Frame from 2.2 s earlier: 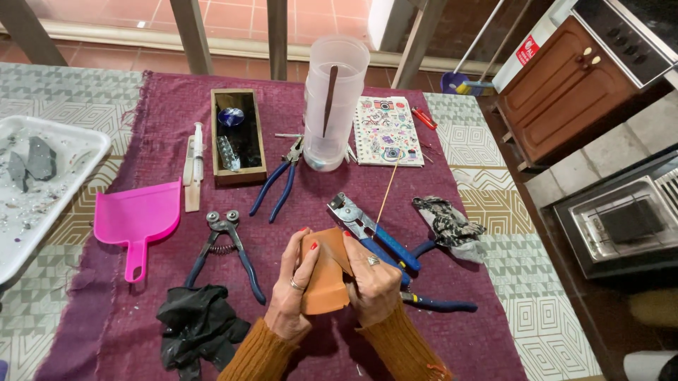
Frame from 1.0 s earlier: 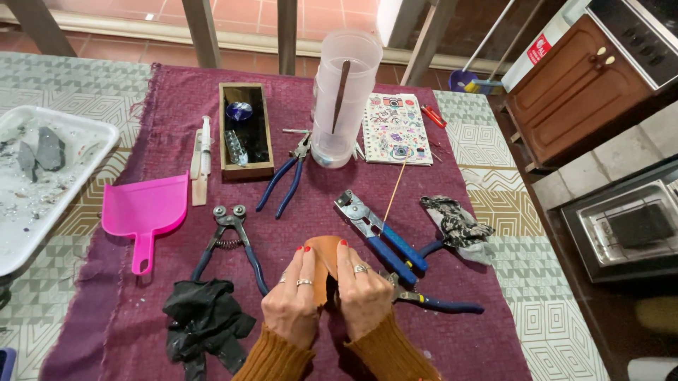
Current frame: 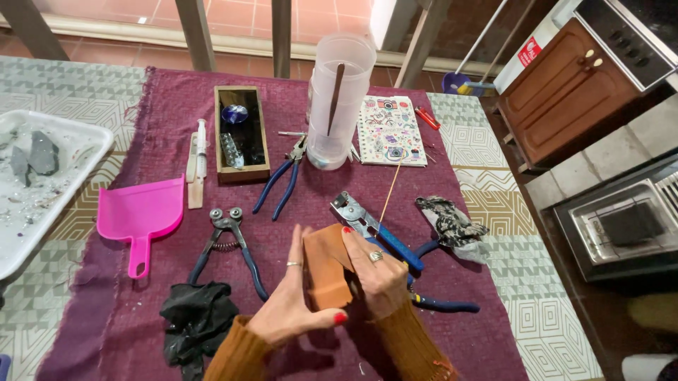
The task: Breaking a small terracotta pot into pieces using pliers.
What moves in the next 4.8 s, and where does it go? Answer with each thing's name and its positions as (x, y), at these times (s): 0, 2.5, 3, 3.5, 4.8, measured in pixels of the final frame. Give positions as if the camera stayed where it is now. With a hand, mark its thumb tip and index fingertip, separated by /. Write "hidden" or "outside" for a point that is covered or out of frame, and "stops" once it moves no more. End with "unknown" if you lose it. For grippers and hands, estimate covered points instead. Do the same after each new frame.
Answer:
small terracotta pot: (327, 268) (311, 283) (317, 278) (309, 291) (314, 251)
nipper pliers with navy and yellow handles: (422, 302) hidden hidden (415, 317) (390, 324)
left hand: (336, 312)/(300, 226) (278, 284)/(308, 238) (305, 296)/(298, 237) (286, 256)/(321, 245) (274, 250)/(314, 247)

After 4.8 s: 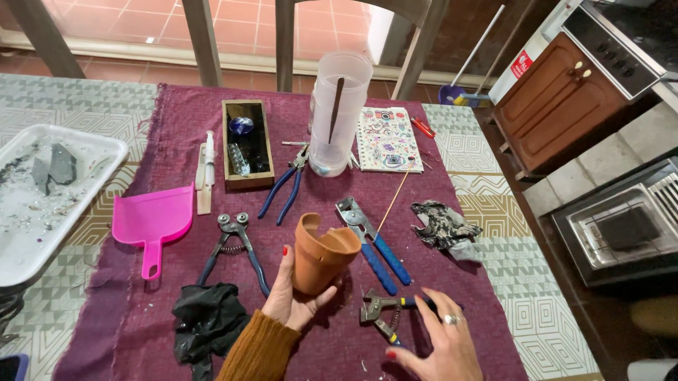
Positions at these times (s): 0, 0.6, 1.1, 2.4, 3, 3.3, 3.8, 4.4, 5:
small terracotta pot: (321, 254) (321, 255) (322, 259) (317, 257) (313, 251) (308, 251) (288, 253) (286, 256) (314, 249)
bunch of curved terracotta shards: hidden hidden hidden hidden (332, 275) (338, 279) (360, 225) (393, 217) (394, 214)
left hand: (284, 252)/(321, 251) (292, 253)/(321, 253) (295, 253)/(324, 254) (292, 254)/(316, 251) (288, 253)/(312, 244) (278, 250)/(304, 238) (261, 252)/(315, 254) (256, 262)/(319, 261) (319, 269)/(285, 235)
right hand: (395, 348)/(421, 295) (340, 271)/(342, 255) (341, 278)/(341, 262) (328, 282)/(327, 274) (328, 290)/(324, 277) (343, 288)/(336, 278) (373, 248)/(371, 239) (398, 250)/(383, 236) (396, 239)/(392, 229)

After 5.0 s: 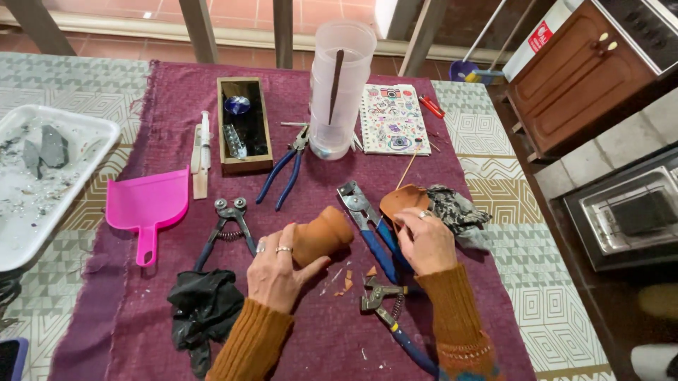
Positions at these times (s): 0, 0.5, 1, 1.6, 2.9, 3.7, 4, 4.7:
small terracotta pot: (319, 237) (321, 235) (333, 243) (317, 237) (330, 210) (304, 245) (317, 243) (313, 227)
nipper pliers with navy and yellow handles: (392, 308) (392, 308) (392, 308) (392, 308) (392, 308) (392, 308) (392, 308) (401, 323)
left hand: (324, 257)/(289, 222) (328, 255)/(288, 224) (336, 263)/(298, 225) (311, 251)/(305, 228) (299, 253)/(305, 218) (273, 248)/(304, 232) (281, 242)/(306, 235) (292, 256)/(305, 232)
right hand: (404, 228)/(400, 217) (458, 219)/(450, 207) (387, 229)/(383, 211) (358, 242)/(351, 229) (366, 240)/(363, 227) (324, 310)/(319, 295) (420, 366)/(442, 288) (449, 333)/(446, 286)

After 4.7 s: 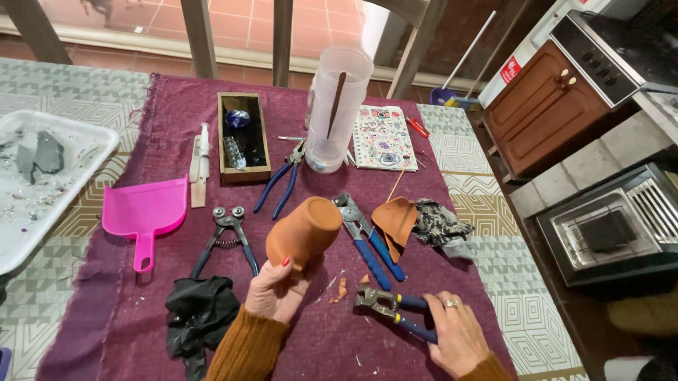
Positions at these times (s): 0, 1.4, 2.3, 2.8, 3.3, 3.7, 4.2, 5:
small terracotta pot: (303, 233) (294, 271) (304, 265) (305, 268) (307, 262) (305, 263) (296, 281) (308, 274)
nipper pliers with navy and yellow handles: (395, 308) (379, 281) hidden hidden (334, 304) (343, 298) (387, 266) (396, 255)
round terracotta pot base: hidden hidden hidden hidden (307, 254) (305, 255) (310, 227) (310, 227)
left hand: (284, 262)/(295, 239) (287, 278)/(304, 242) (305, 281)/(312, 246) (306, 285)/(313, 251) (308, 279)/(311, 240) (306, 274)/(311, 242) (217, 278)/(229, 204) (322, 298)/(308, 269)
right hand: (433, 335)/(429, 290) (381, 336)/(373, 314) unknown

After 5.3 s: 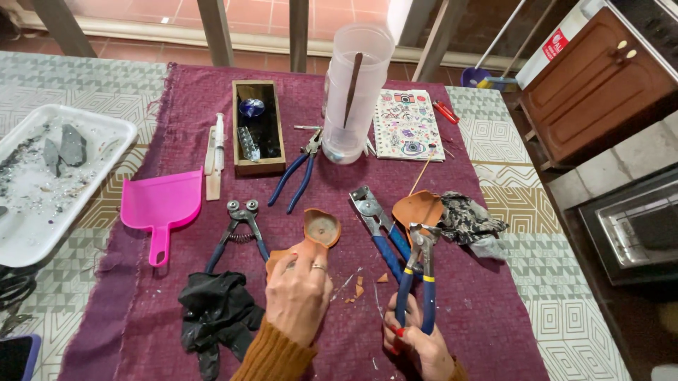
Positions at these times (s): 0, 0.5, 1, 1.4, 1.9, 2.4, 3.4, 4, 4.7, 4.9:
small terracotta pot: (288, 262) (306, 261) (326, 268) (326, 268) (324, 260) (295, 231) (313, 239) (313, 236) (309, 242) (312, 242)
nipper pliers with navy and yellow handles: (418, 273) (417, 272) (418, 271) (419, 273) (421, 280) (376, 268) (381, 280) stops
small triangular terracotta shard: hidden (258, 243) (272, 244) (279, 236) (267, 246) stops
left hand: (324, 274)/(321, 248) (278, 240)/(252, 214) (271, 243)/(265, 219) (278, 242)/(263, 206) (324, 271)/(319, 252) (292, 249)/(289, 230) (307, 257)/(305, 240) (310, 257)/(306, 240) (301, 253)/(302, 218) (302, 252)/(305, 220)
right hand: (407, 334)/(393, 305) (405, 333)/(391, 304) (405, 334)/(392, 305) (406, 335)/(392, 305) (402, 330)/(399, 303) (399, 299)/(398, 260) (403, 307)/(402, 269) (400, 298)/(404, 281) (393, 306)/(400, 274) (393, 304)/(401, 270)

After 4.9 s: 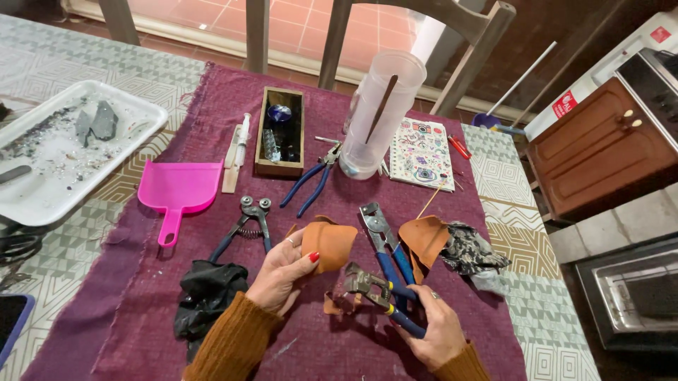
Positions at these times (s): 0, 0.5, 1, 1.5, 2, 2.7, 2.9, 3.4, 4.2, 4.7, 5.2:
small terracotta pot: (328, 246) (338, 248) (340, 248) (337, 246) (342, 254) (341, 249) (341, 249) (341, 246) (338, 252) (344, 255) (344, 255)
left hand: (317, 254)/(322, 225) (329, 263)/(330, 241) (330, 269)/(328, 245) (328, 268)/(326, 243) (332, 273)/(333, 246) (332, 273)/(330, 247) (333, 274)/(329, 246) (334, 273)/(330, 243) (328, 273)/(329, 238) (335, 275)/(337, 242) (336, 278)/(340, 245)

